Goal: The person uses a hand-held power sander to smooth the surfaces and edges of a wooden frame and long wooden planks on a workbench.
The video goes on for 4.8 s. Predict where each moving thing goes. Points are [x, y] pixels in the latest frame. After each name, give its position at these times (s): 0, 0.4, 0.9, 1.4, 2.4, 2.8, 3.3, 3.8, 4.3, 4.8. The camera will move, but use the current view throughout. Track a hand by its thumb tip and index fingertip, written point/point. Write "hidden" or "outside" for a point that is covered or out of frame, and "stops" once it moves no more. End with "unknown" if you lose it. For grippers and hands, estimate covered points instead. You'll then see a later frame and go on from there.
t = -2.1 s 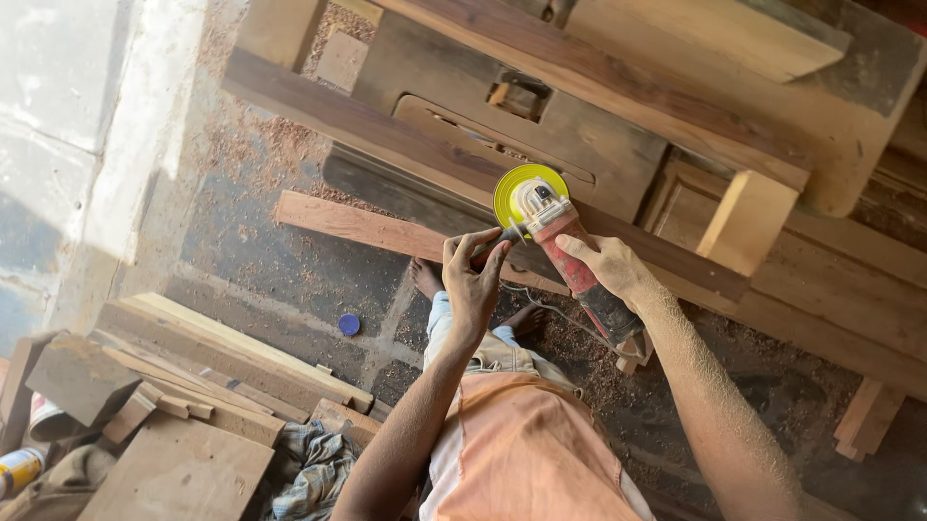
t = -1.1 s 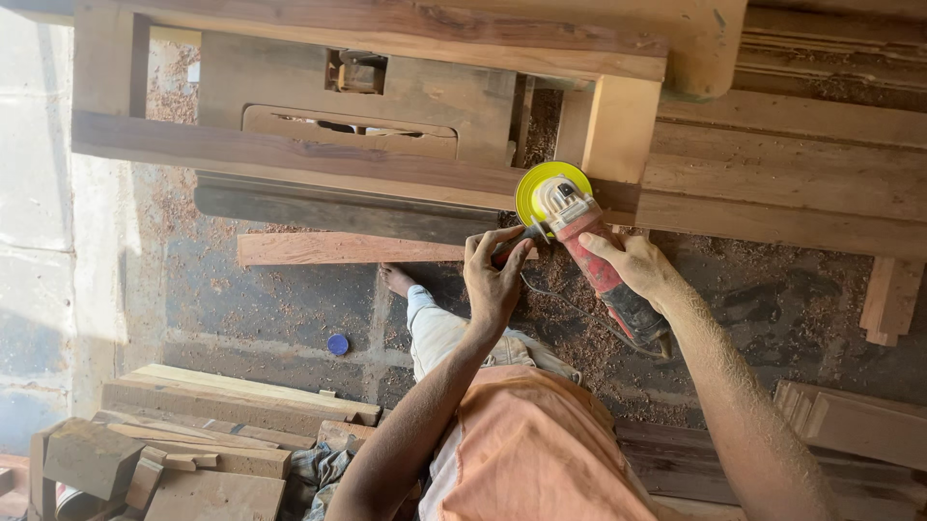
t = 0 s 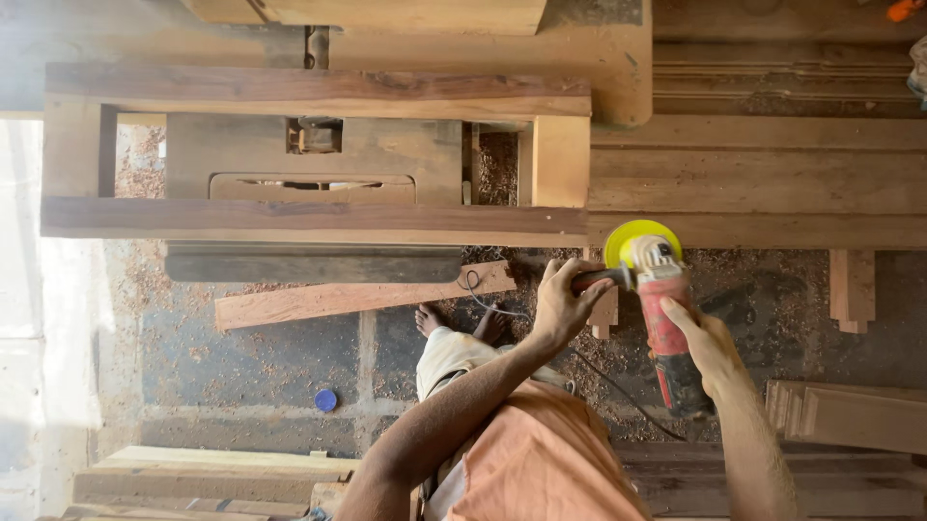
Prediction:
red power sander with yellow disc: [662, 301] [595, 278] [595, 188] [609, 158] [560, 143] [564, 197] [649, 224] [634, 202] [634, 250] [626, 308]
left hand: [607, 284]/[594, 270] [545, 250]/[533, 240] [549, 161]/[535, 156] [562, 135]/[546, 132] [516, 115]/[504, 117] [520, 180]/[502, 179] [621, 189]/[596, 161] [503, 251]/[495, 190] [499, 256]/[497, 205] [509, 256]/[494, 202]
right hand: [667, 304]/[658, 312] [604, 278]/[592, 293] [599, 183]/[591, 211] [613, 152]/[603, 184] [561, 132]/[556, 168] [571, 197]/[563, 228] [625, 240]/[653, 222] [642, 187]/[612, 206] [640, 233]/[617, 255] [630, 293]/[607, 311]

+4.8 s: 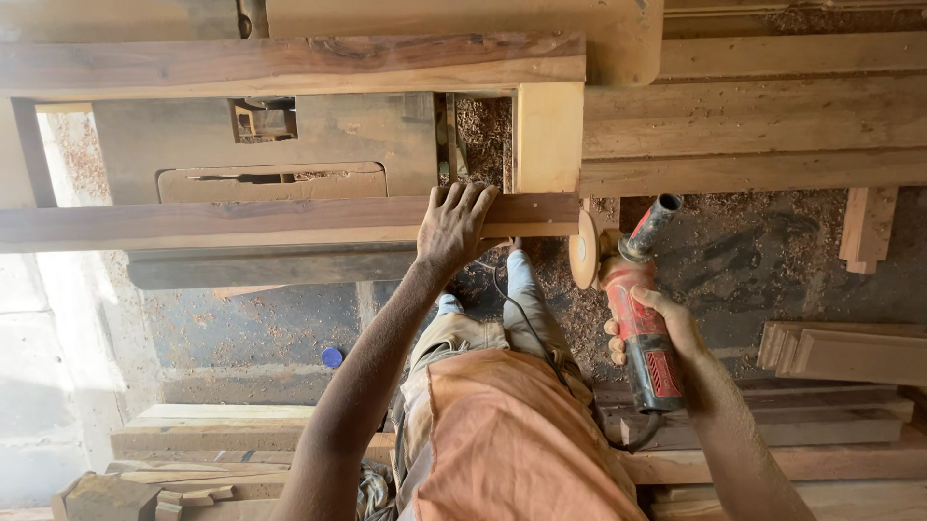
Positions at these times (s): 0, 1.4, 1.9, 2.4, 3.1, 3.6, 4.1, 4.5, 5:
red power sander with yellow disc: [633, 304] [448, 135] [433, 100] [533, 104] [541, 86] [524, 85] [554, 95] [550, 105] [574, 98]
left hand: [508, 244]/[490, 184] [475, 266]/[440, 198] [482, 185]/[397, 128] [571, 190]/[496, 126] [574, 169]/[502, 99] [567, 171]/[488, 110] [587, 186]/[515, 122] [584, 193]/[510, 128] [605, 189]/[533, 116]
right hand: [637, 290]/[613, 304] [429, 164]/[433, 162] [419, 125]/[427, 121] [516, 126]/[519, 130] [522, 111]/[524, 112] [507, 113]/[509, 115] [533, 129]/[538, 124] [531, 132]/[534, 133] [552, 125]/[553, 125]

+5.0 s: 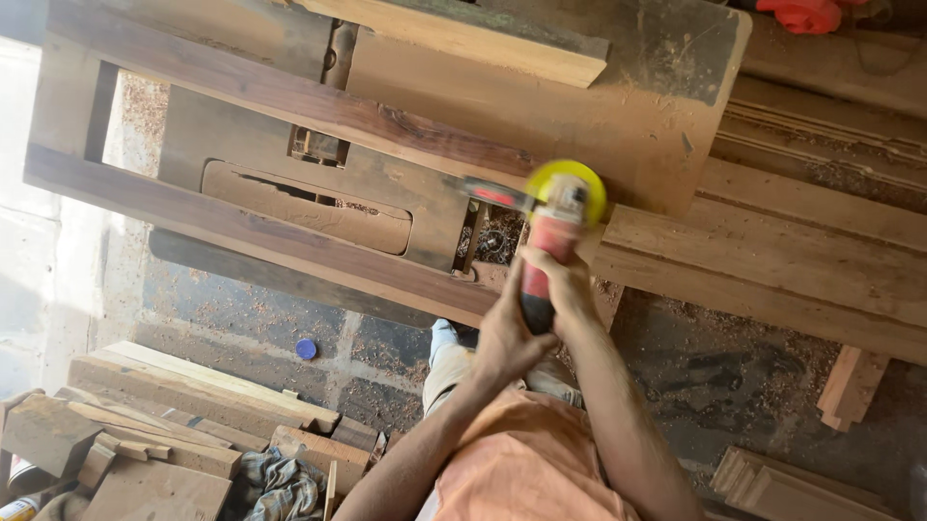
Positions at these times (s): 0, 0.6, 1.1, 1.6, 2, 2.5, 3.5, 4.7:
red power sander with yellow disc: [553, 237] [550, 221] [603, 240] [590, 231] [419, 182] [436, 211] [495, 208] [384, 163]
left hand: [556, 333]/[512, 247] [556, 318]/[505, 234] [598, 335]/[559, 245] [571, 332]/[544, 237] [456, 274]/[384, 208] [462, 307]/[393, 233] [494, 299]/[448, 219] [424, 251]/[346, 187]
right hand: [528, 253]/[532, 244] [525, 238]/[531, 232] [581, 248]/[580, 247] [573, 244]/[580, 233] [401, 203]/[413, 195] [419, 233]/[429, 224] [489, 214]/[499, 210] [373, 185]/[386, 182]

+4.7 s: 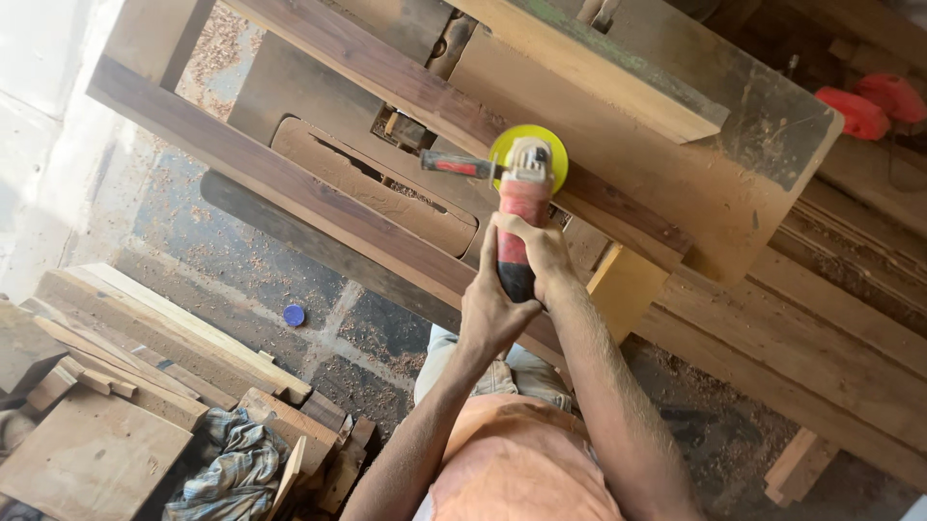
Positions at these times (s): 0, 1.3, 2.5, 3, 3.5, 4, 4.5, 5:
red power sander with yellow disc: [523, 203] [497, 204] [554, 223] [547, 220] [514, 212] [436, 142] [387, 87] [320, 49]
left hand: [542, 297]/[485, 216] [535, 286]/[462, 218] [569, 311]/[514, 233] [564, 311]/[511, 236] [532, 301]/[476, 229] [461, 220]/[400, 159] [410, 160]/[351, 103] [355, 117]/[289, 71]
right hand: [503, 219]/[505, 217] [501, 192]/[488, 193] [560, 214]/[544, 216] [555, 216]/[546, 217] [521, 207]/[517, 213] [448, 130]/[448, 153] [396, 69]/[404, 96] [318, 33]/[337, 64]

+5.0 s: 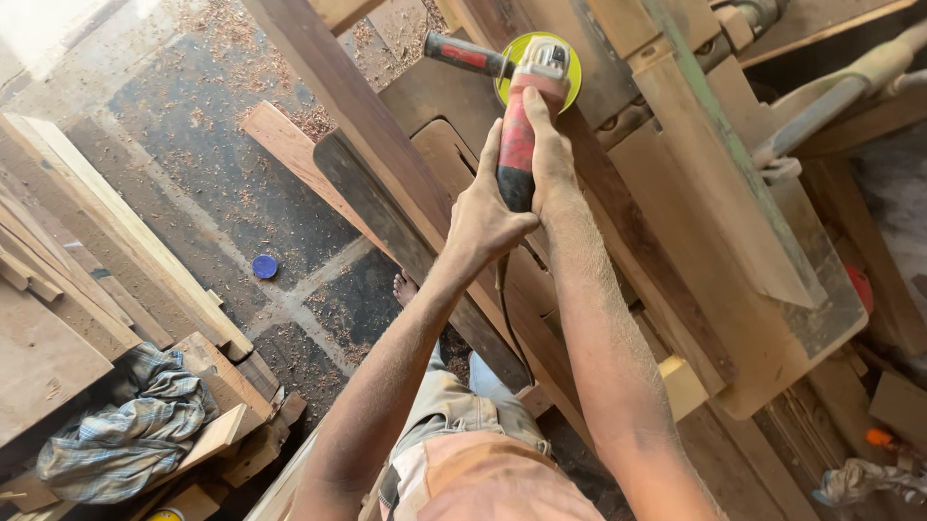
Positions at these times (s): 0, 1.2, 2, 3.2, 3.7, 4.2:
red power sander with yellow disc: [530, 113] [685, 434] outside [494, 431] [501, 272] [434, 89]
left hand: [543, 217]/[492, 121] outside/[659, 438] outside outside/[423, 457] [440, 394]/[443, 280] [424, 185]/[389, 75]
right hand: [536, 94]/[515, 112] [692, 423]/[662, 394] outside/[704, 510] [514, 419]/[501, 380] [519, 279]/[506, 260] [445, 99]/[434, 102]

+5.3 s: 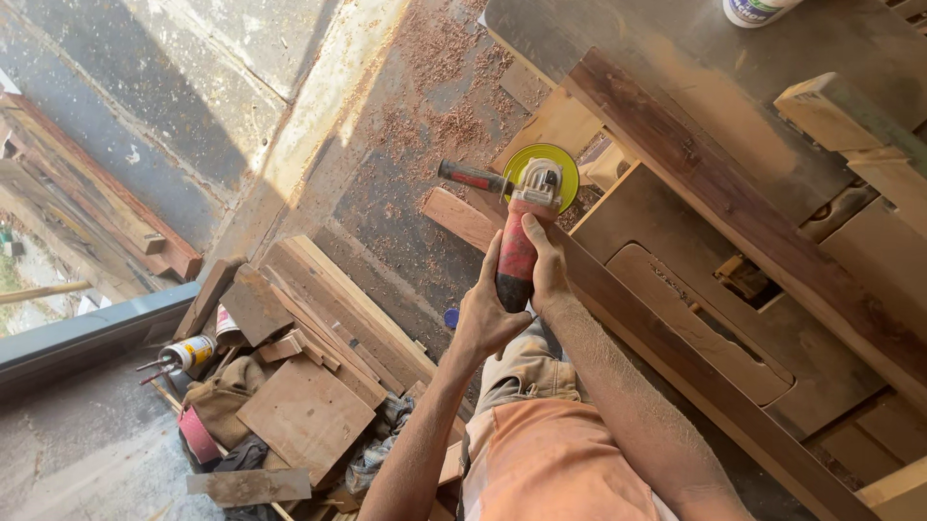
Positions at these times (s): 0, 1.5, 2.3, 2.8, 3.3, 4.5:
red power sander with yellow disc: [527, 221] [570, 135] [501, 213] [483, 244] [453, 269] [513, 225]
left hand: [528, 312]/[494, 229] [551, 232]/[531, 139] [497, 303]/[470, 216] [482, 332]/[450, 253] [458, 363]/[423, 289] [511, 314]/[480, 235]
right hand: [531, 216]/[520, 206] [574, 126]/[553, 130] [501, 207]/[491, 202] [481, 243]/[473, 236] [448, 280]/[443, 270] [511, 229]/[500, 220]

